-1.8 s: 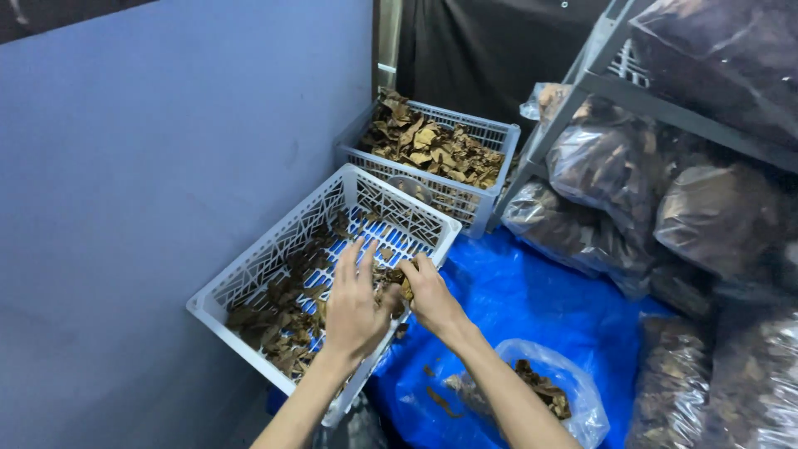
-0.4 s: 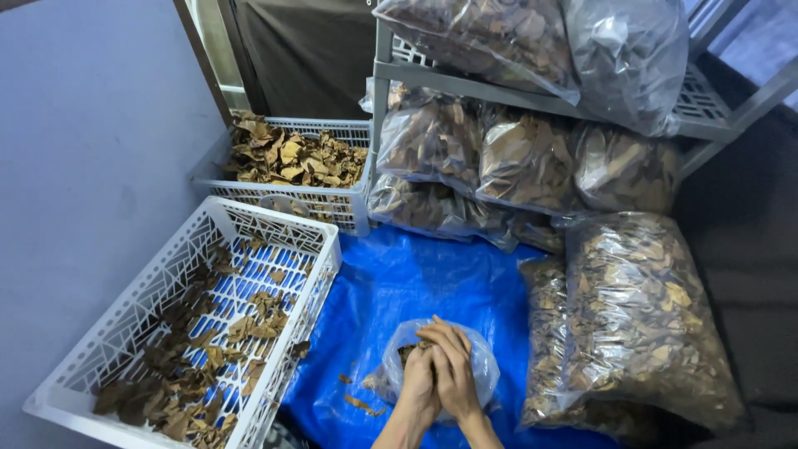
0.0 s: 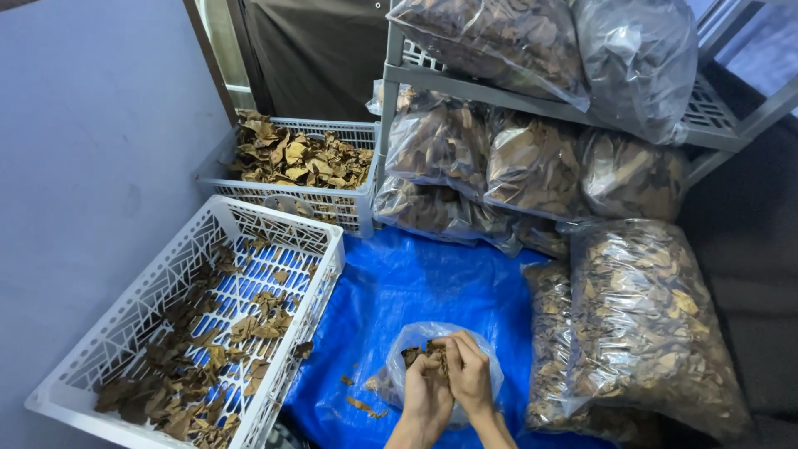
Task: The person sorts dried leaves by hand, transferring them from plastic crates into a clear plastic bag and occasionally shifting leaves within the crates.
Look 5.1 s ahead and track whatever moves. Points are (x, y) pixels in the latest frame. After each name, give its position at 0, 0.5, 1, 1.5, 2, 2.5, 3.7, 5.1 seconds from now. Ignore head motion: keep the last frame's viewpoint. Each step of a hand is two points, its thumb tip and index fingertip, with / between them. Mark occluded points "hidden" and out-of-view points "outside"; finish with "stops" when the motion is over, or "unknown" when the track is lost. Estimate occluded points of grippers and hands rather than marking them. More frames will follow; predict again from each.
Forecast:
handful of dried leaves: (436, 355) (432, 368) (440, 362) (452, 366) (447, 367) hidden hidden hidden
large bunch of dried leaves: hidden hidden hidden hidden hidden hidden (290, 154) (310, 177)
left hand: (435, 356)/(435, 357) (423, 338)/(443, 344) (432, 343)/(447, 345) (434, 334)/(436, 356) (458, 369)/(457, 361) (444, 407)/(471, 374) (325, 280)/(339, 279) (284, 186)/(289, 164)
right hand: (447, 341)/(436, 345) (433, 351)/(424, 360) (430, 350)/(444, 310) (438, 356)/(478, 312) (485, 370)/(481, 354) (481, 365)/(477, 346) (387, 298)/(389, 274) (326, 196)/(310, 181)

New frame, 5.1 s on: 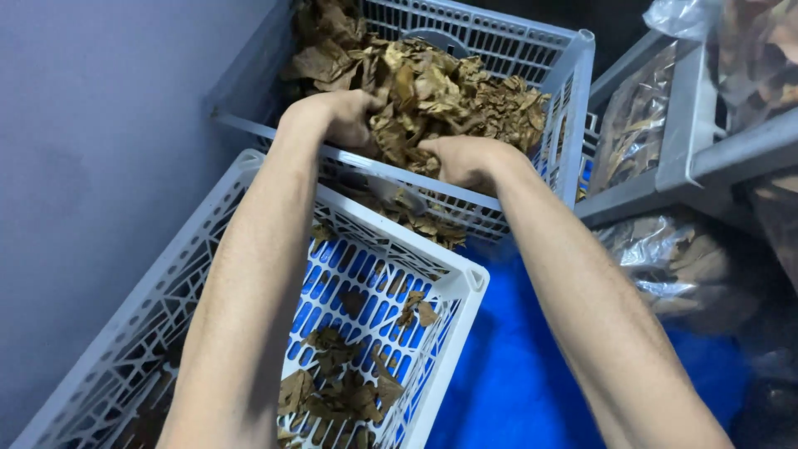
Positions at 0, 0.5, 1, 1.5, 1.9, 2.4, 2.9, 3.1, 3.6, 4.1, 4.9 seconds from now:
large bunch of dried leaves: (405, 118) (353, 139) (339, 370) (339, 370) (339, 370) (339, 370) (339, 370) hidden hidden hidden hidden
large bunch of dried leaves: hidden hidden (388, 115) (388, 115) (409, 121) (405, 100) (287, 265) (272, 392) (272, 392) hidden hidden
left hand: (374, 153)/(383, 102) (307, 237)/(288, 125) (210, 295)/(210, 285) (389, 160)/(398, 58) (384, 158)/(397, 90) (393, 138)/(404, 87) (261, 361)/(261, 224) outside/(250, 437) outside outside/(264, 422) outside/(268, 413)
right hand: (448, 185)/(416, 141) (341, 241)/(337, 168) (377, 233)/(350, 207) (438, 193)/(435, 110) (436, 177)/(448, 99) (422, 161)/(428, 137) (311, 369)/(294, 280) (299, 431)/(296, 339) outside (380, 420)/(319, 368) (346, 412)/(321, 375)

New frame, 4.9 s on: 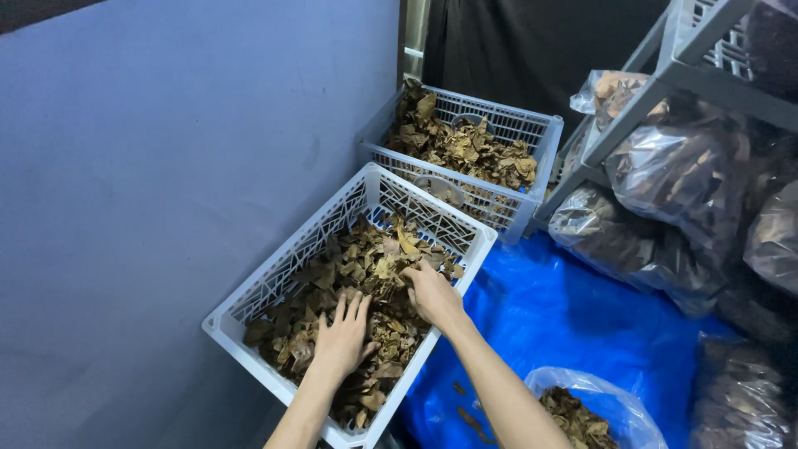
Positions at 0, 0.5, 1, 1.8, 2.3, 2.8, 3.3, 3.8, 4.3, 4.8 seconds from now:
small open clear plastic bag: (589, 415) (589, 415) (589, 415) (589, 415) (589, 415) (589, 415) (572, 431) (591, 441) (593, 442) (600, 442)
handful of dried leaves: (399, 277) (410, 281) (488, 320) (568, 406) (594, 429) (585, 424) (574, 432) hidden hidden hidden
left hand: (376, 347)/(367, 294) (372, 313)/(366, 294) (470, 293)/(498, 290) (544, 366)/(555, 386) (573, 388)/(610, 404) (578, 400)/(591, 409) (539, 410)/(535, 387) (551, 410)/(548, 385) (543, 408)/(546, 383) (568, 414)/(567, 363)
right hand: (415, 290)/(402, 272) (429, 276)/(416, 260) (506, 331)/(492, 309) (593, 412)/(578, 372) (607, 412)/(592, 380) (585, 405)/(588, 432) (579, 397)/(584, 425) (538, 448)/(521, 419) outside/(516, 419) outside/(575, 425)

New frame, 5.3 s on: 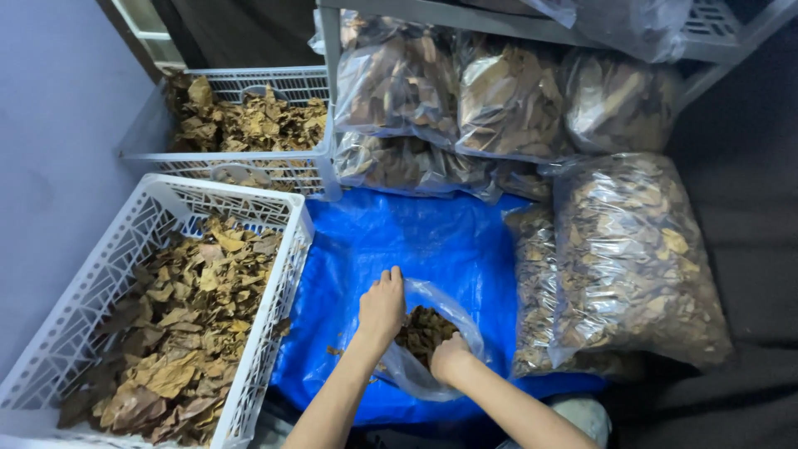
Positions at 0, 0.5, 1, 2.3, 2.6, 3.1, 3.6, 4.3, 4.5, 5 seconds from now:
small open clear plastic bag: (424, 339) (427, 342) (427, 326) (424, 308) stops
handful of dried leaves: hidden hidden hidden (213, 295) (211, 290) (223, 279) (244, 268) (393, 307) (405, 310) (416, 303)
left hand: (398, 297)/(396, 279) (384, 351)/(405, 324) (389, 341)/(402, 306) (205, 367)/(181, 316) (205, 367)/(181, 317) (205, 367)/(178, 317) (177, 293)/(183, 276) (376, 277)/(389, 305) (389, 276)/(427, 289) (409, 280)/(427, 289)
right hand: (445, 368)/(443, 367) (461, 345)/(439, 328) (453, 342)/(437, 291) (240, 302)/(219, 295) (219, 293)/(196, 285) (234, 290)/(219, 288) (265, 269)/(227, 267) (388, 320)/(372, 298) (390, 310)/(384, 283) (422, 296)/(418, 268)

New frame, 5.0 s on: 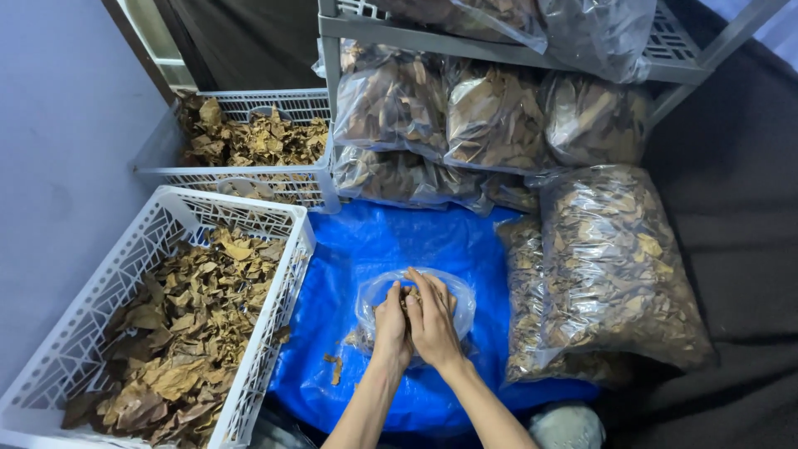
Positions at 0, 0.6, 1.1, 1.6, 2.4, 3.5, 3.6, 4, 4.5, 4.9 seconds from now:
small open clear plastic bag: (415, 316) (415, 316) (415, 316) (415, 316) (411, 322) (416, 330) stops
handful of dried leaves: (407, 306) (409, 303) (407, 309) (403, 310) (431, 317) (422, 319) hidden hidden hidden hidden
left hand: (400, 284)/(417, 293) (404, 286)/(419, 271) (397, 283)/(434, 276) (396, 270)/(424, 275) (451, 320)/(444, 315) (435, 349)/(462, 331) (428, 351)/(463, 334) (382, 327)/(359, 306) (363, 329)/(370, 315) (367, 325)/(368, 305)
right hand: (411, 297)/(407, 272) (409, 295)/(410, 273) (409, 287)/(413, 263) (411, 281)/(416, 256) (460, 313)/(462, 294) (470, 316)/(476, 293) (469, 317)/(477, 291) (409, 340)/(391, 325) (419, 365)/(379, 347) (414, 362)/(379, 346)

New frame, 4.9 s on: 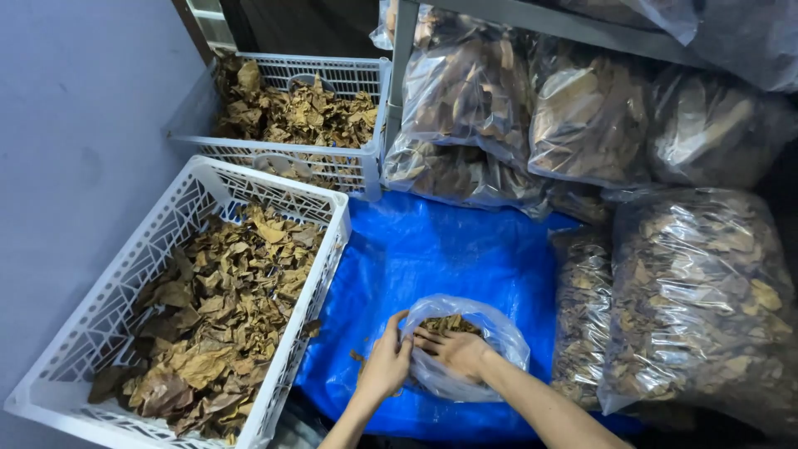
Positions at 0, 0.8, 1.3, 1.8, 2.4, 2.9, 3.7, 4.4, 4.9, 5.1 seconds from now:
handful of dried leaves: hidden hidden (229, 314) (234, 297) (232, 279) (387, 305) (462, 332) (471, 344) (462, 341) (466, 349)
left hand: (409, 333)/(410, 309) (207, 357)/(184, 318) (219, 373)/(194, 328) (221, 374)/(196, 331) (160, 312)/(178, 285) (366, 280)/(399, 277) (453, 313)/(479, 317) (454, 318)/(485, 304) (441, 311)/(445, 291) (446, 306)/(458, 315)
right hand: (448, 370)/(412, 348) (309, 332)/(303, 319) (268, 342)/(228, 316) (263, 298)/(240, 290) (271, 276)/(230, 257) (404, 331)/(368, 304) (470, 340)/(458, 305) (473, 332)/(463, 337) (463, 325)/(452, 297) (461, 323)/(457, 284)

